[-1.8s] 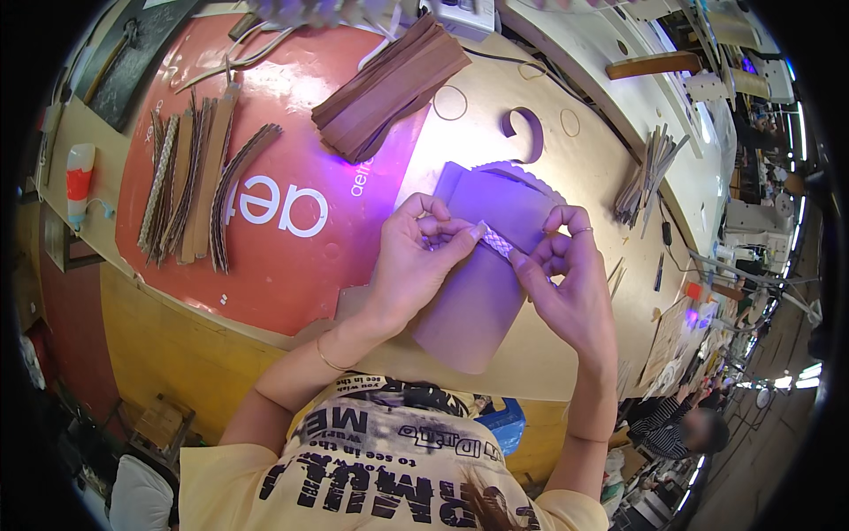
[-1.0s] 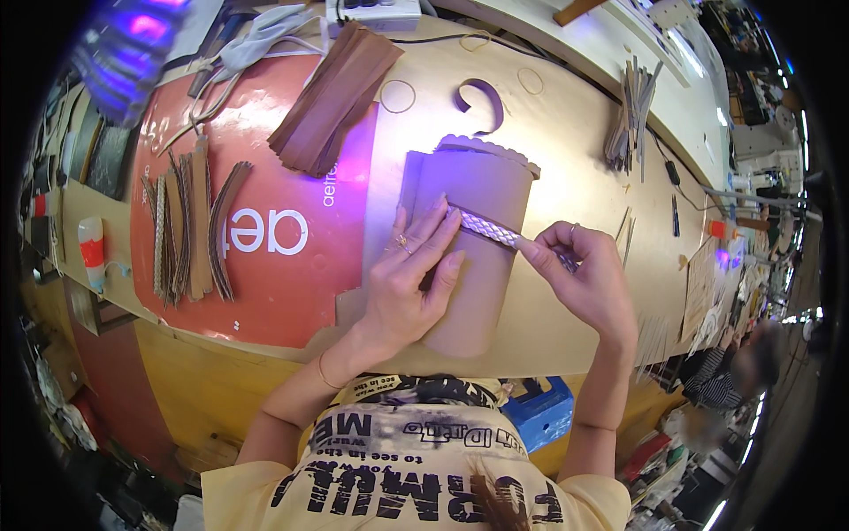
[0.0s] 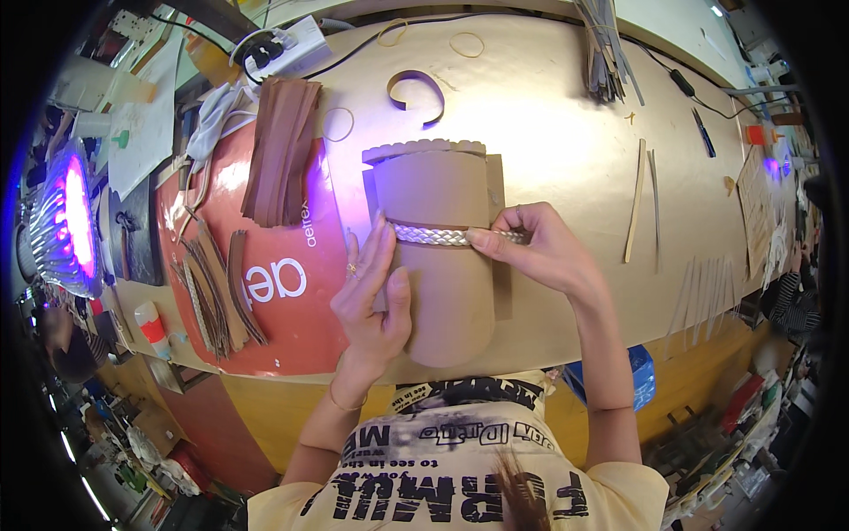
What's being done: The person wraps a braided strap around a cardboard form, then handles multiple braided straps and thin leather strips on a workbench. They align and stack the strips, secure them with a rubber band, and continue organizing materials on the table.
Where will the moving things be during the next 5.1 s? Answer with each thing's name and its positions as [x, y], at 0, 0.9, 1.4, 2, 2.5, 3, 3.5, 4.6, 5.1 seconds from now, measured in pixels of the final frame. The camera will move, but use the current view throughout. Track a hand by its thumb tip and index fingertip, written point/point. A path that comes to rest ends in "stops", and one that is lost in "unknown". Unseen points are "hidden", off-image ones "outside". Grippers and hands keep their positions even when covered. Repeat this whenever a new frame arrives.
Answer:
left hand: [396, 269]/[387, 227] [443, 305]/[408, 240] [441, 309]/[407, 240] [443, 312]/[401, 245] [436, 327]/[400, 264] [467, 337]/[450, 260] [484, 330]/[452, 256] [494, 329]/[448, 254] [498, 331]/[449, 253]
right hand: [469, 241]/[494, 255] [467, 238]/[483, 243] [491, 242]/[493, 250] [480, 245]/[480, 253] [458, 242]/[464, 251] [479, 247]/[486, 257] [477, 237]/[486, 250] [478, 236]/[488, 246] [474, 234]/[476, 244]

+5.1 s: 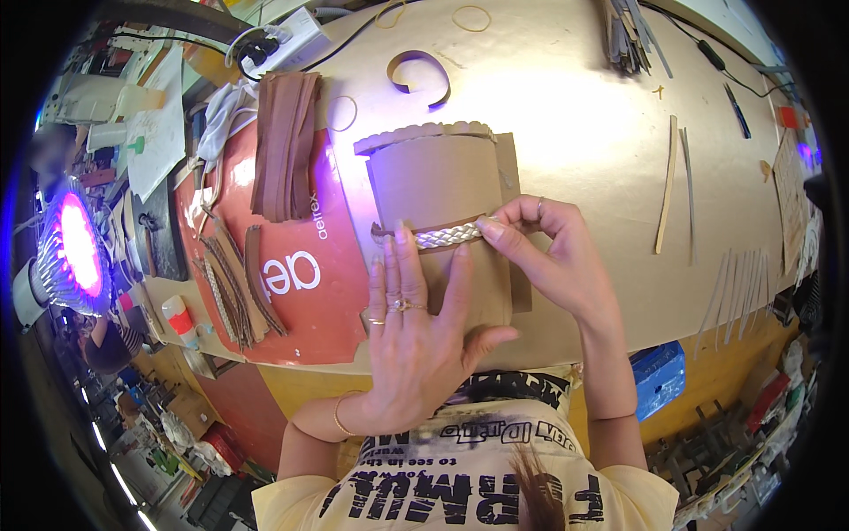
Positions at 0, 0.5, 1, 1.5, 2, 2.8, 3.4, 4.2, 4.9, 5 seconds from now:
silver braided strap with brown backing: [439, 238] [433, 236] [437, 228] [438, 230] [427, 221] [441, 227] [454, 230] [442, 159] [441, 193] [410, 223]
left hand: [511, 329]/[457, 246] [507, 314]/[455, 239] [488, 298]/[451, 233] [417, 301]/[399, 240] [460, 330]/[440, 220] [467, 328]/[423, 218] [470, 306]/[416, 217] [411, 213]/[386, 172] [424, 179]/[403, 156] [368, 232]/[358, 195]
right hand: [483, 225]/[488, 235] [474, 224]/[501, 229] [521, 256]/[532, 218] [480, 266]/[484, 216] [481, 241]/[485, 193] [461, 294]/[495, 199] [462, 307]/[510, 203] [496, 208]/[514, 163] [503, 276]/[511, 218] [502, 280]/[509, 222]

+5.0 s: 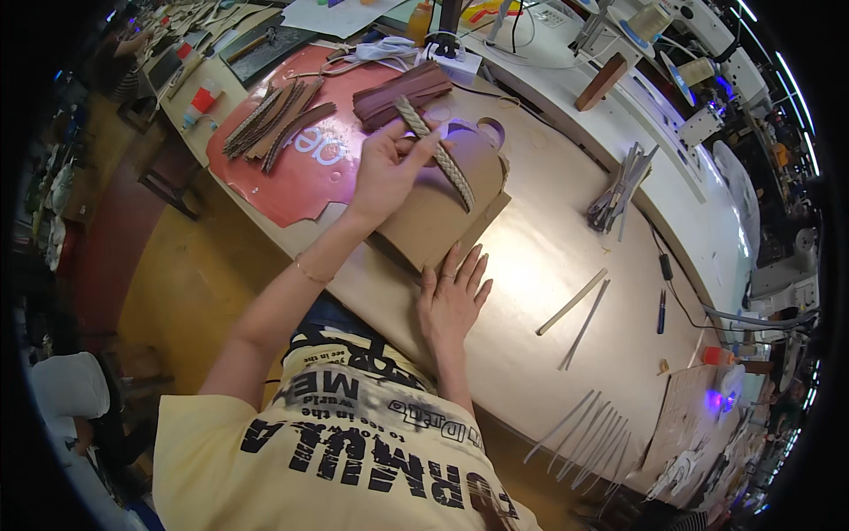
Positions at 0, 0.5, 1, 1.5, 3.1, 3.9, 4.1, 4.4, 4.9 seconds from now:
silver braided strap with brown backing: [440, 155] [259, 93] hidden hidden hidden hidden hidden hidden hidden
thin grey strip: [586, 324] [586, 324] [586, 324] [586, 324] [586, 324] [586, 324] [586, 324] [585, 325] [600, 297]
left hand: [428, 134]/[434, 125] [257, 104]/[258, 99] [432, 152]/[456, 134] [416, 178]/[416, 173] [435, 183]/[455, 178] [425, 162]/[422, 167] [421, 175]/[405, 174] [451, 222]/[479, 173] [445, 231]/[472, 213]
right hand: [425, 269]/[459, 244] [431, 271]/[461, 245] [402, 222]/[422, 192] [421, 236]/[430, 225] [427, 254]/[440, 249] [412, 238]/[429, 240] [449, 230]/[464, 237] [574, 285]/[582, 293] [601, 300]/[596, 303]

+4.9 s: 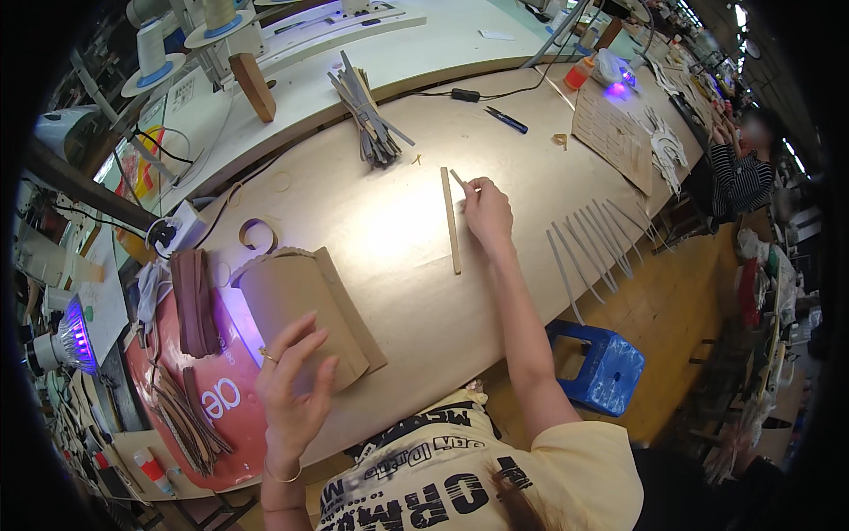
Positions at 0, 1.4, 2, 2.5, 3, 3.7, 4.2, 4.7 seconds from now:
thin grey strip: [464, 185] [469, 285] stops
bundle of metallic braided straps: hidden [534, 217] [534, 217] [534, 217] [520, 221] [517, 225] [483, 222] [386, 212]
left hand: [332, 358]/[323, 332] [297, 319]/[300, 309] [235, 470]/[240, 440] unknown
right hand: [467, 187]/[468, 192] [324, 337]/[324, 314] [357, 323]/[360, 312] [452, 256]/[480, 238] [560, 236]/[516, 221] [540, 227]/[512, 213] [495, 219]/[478, 195] [391, 218]/[402, 179]

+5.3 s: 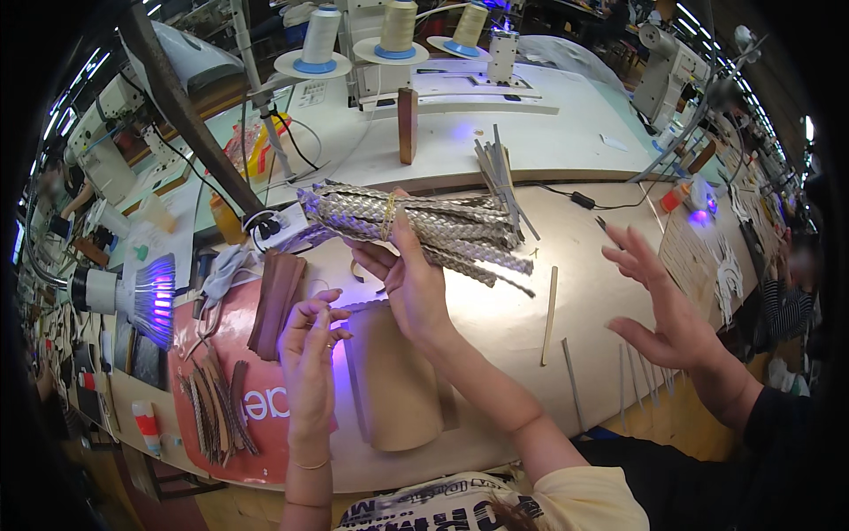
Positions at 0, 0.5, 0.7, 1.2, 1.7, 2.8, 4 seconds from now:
bundle of metallic braided straps: [405, 222] [362, 223] [360, 226] [369, 233] [363, 226] [293, 246] [297, 262]
left hand: [319, 313]/[328, 306] [302, 309]/[305, 300] [305, 308]/[309, 300] [310, 308]/[316, 296] [278, 272]/[246, 262] [248, 280]/[221, 280] [277, 297]/[241, 277]
right hand: [400, 217]/[390, 195] [367, 211]/[337, 214] [368, 214]/[337, 217] [381, 217]/[348, 222] [368, 218]/[350, 201] [294, 245]/[292, 217] [292, 265]/[291, 236]

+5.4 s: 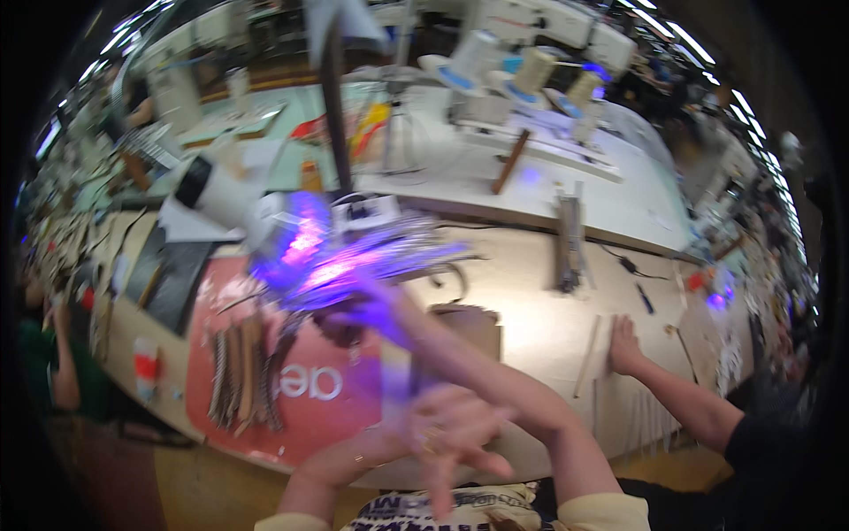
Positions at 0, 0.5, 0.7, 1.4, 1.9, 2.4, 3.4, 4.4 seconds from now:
bundle of metallic braided straps: [367, 263] [526, 282] [537, 295] [511, 319] [510, 315] [527, 311] [497, 319] [539, 271]
left hand: [503, 453]/[497, 430] [503, 413]/[505, 379] [496, 412]/[495, 380] [493, 405]/[488, 384] [496, 405]/[492, 385] [547, 384]/[527, 321] [532, 436]/[541, 419] [512, 434]/[521, 418]
right hand: [351, 270]/[329, 272] [551, 284]/[516, 261] [548, 299]/[525, 280] [505, 322]/[492, 291] [508, 315]/[495, 292] [534, 314]/[507, 296] [507, 344]/[483, 331] [544, 262]/[530, 262]

